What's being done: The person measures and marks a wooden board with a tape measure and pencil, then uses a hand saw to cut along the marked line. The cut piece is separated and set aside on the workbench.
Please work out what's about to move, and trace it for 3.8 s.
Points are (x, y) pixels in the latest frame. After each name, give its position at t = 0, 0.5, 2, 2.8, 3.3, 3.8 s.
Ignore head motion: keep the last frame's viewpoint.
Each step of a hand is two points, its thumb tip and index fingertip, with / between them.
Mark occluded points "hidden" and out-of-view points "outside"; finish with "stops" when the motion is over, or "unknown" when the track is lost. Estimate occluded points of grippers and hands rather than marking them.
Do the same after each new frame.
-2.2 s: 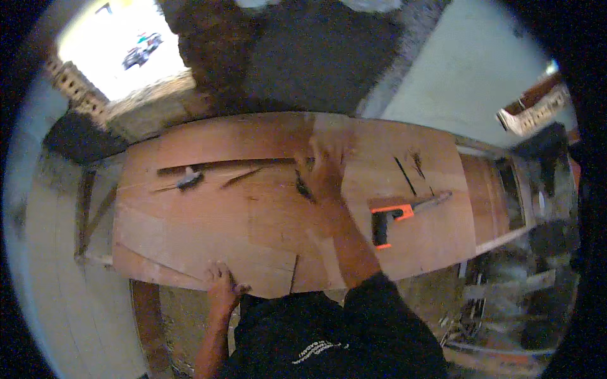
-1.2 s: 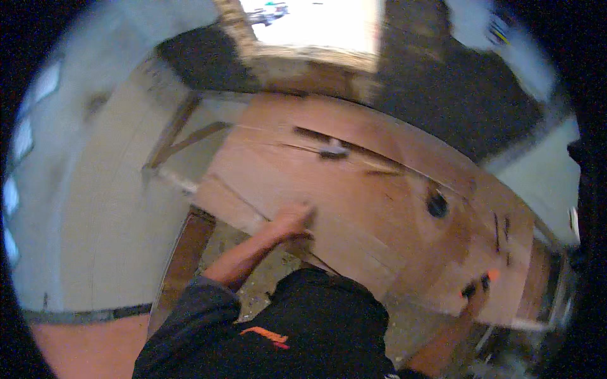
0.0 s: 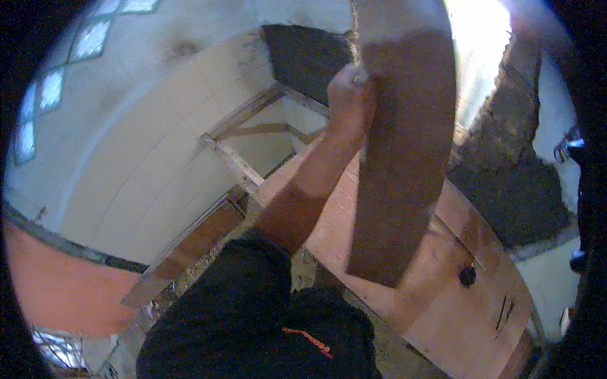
hand saw with orange and black handle: (499, 368) (529, 314) (310, 179) (312, 185) (312, 181) (309, 175)
long pale plywood board: (406, 123) (348, 214) (353, 240) (355, 241) (363, 239) (373, 236)
left hand: (379, 79)/(376, 81) (309, 196)/(308, 203) (284, 162)/(282, 173) (285, 164)/(282, 173) (289, 166)/(286, 175) (291, 165)/(289, 175)
right hand: outside/(478, 378) (480, 344)/(499, 337) (319, 196)/(321, 190) (321, 202)/(322, 195) (318, 197)/(324, 200) (312, 189)/(317, 190)

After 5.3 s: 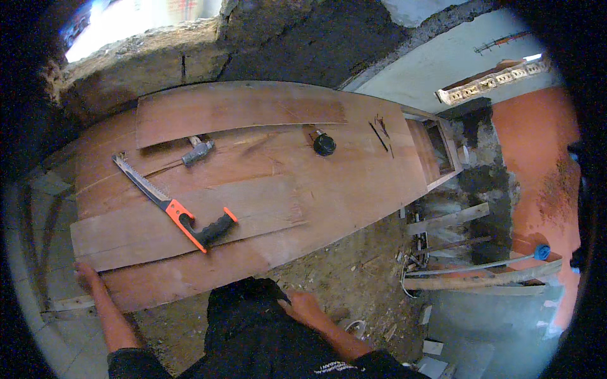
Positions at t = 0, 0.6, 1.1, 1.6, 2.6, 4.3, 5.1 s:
hand saw with orange and black handle: (177, 210) (177, 210) (177, 210) (175, 212) (122, 180) stops
left hand: (77, 261)/(84, 269) (92, 269)/(82, 270) (96, 267)/(84, 272) (103, 272)/(84, 277) (111, 263)/(90, 268) (107, 302)/(100, 302) (95, 231)/(97, 242)
right hand: (276, 302)/(289, 297) (304, 330)/(308, 329) (283, 266)/(299, 264) (189, 219)/(195, 198) (140, 192)/(143, 171) stops

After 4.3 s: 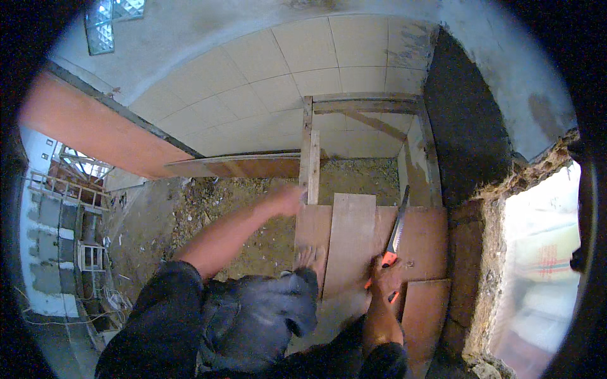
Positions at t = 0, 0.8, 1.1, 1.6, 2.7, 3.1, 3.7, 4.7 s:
hand saw with orange and black handle: (390, 256) (389, 258) (397, 262) (408, 245) (361, 201) (362, 220) (358, 230) (360, 232)
long pale plywood board: (349, 261) (351, 265) (354, 246) (359, 247) stops
left hand: (301, 208)/(302, 195) (361, 203)/(352, 198) (359, 175)/(348, 173) (363, 181)/(358, 179) (352, 185)/(345, 188) (355, 187)/(343, 189) (354, 190)/(343, 187) (356, 186)/(348, 193)
right hand: (381, 257)/(396, 263) (378, 264)/(394, 268) (388, 269)/(401, 268) (415, 259)/(408, 259) (363, 237)/(366, 244) (363, 257)/(368, 250) (355, 269)/(362, 257) (358, 271)/(365, 261)

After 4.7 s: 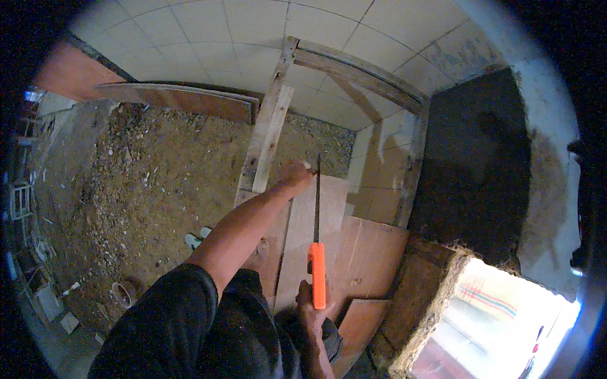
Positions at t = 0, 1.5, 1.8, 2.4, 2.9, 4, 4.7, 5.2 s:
hand saw with orange and black handle: (317, 249) (314, 258) (317, 238) (315, 241) (319, 221) (316, 223) (320, 212) (319, 208)
right hand: (302, 287)/(311, 275) (301, 292)/(311, 281) (304, 272)/(312, 261) (304, 267)/(311, 256) (306, 253)/(312, 239) (306, 264)/(312, 255) (310, 251)/(316, 239) (310, 248)/(317, 234)

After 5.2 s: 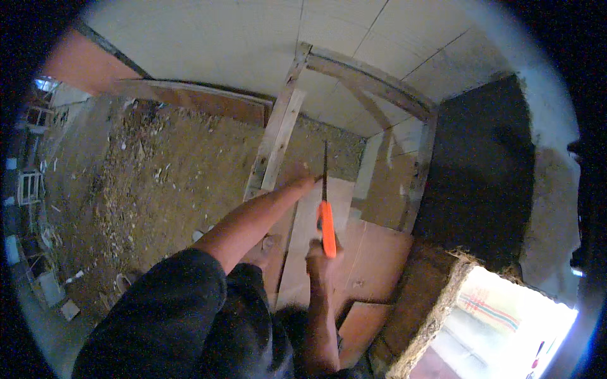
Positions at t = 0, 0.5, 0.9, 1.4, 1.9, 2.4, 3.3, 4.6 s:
hand saw with orange and black handle: (325, 208) (325, 217) (328, 252) (324, 244) (323, 228) (324, 203) (322, 244) (317, 274)
left hand: (316, 174)/(304, 171) (316, 180)/(301, 183) (317, 181)/(304, 180) (313, 185)/(302, 183) (315, 182)/(299, 179) (314, 181)/(304, 184) (313, 183)/(301, 182) (307, 186)/(297, 184)
right hand: (315, 248)/(322, 234) (313, 255)/(317, 249) (315, 283)/(320, 274) (308, 273)/(317, 261) (311, 264)/(319, 249) (312, 244)/(316, 235) (307, 271)/(315, 259) (304, 296)/(317, 277)

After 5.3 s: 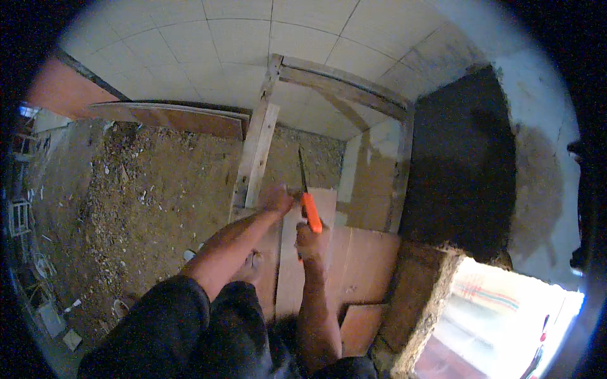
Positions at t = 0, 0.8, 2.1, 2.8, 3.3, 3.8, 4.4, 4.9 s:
hand saw with orange and black handle: (308, 199) (313, 283) (309, 271) (308, 257) (307, 240) (310, 238) (308, 216) (305, 242)
right hand: (298, 240)/(302, 233) (299, 306)/(310, 289) (298, 300)/(308, 284) (298, 295)/(305, 281) (299, 271)/(304, 261) (302, 272)/(308, 261) (299, 258)/(302, 250) (295, 283)/(302, 269)

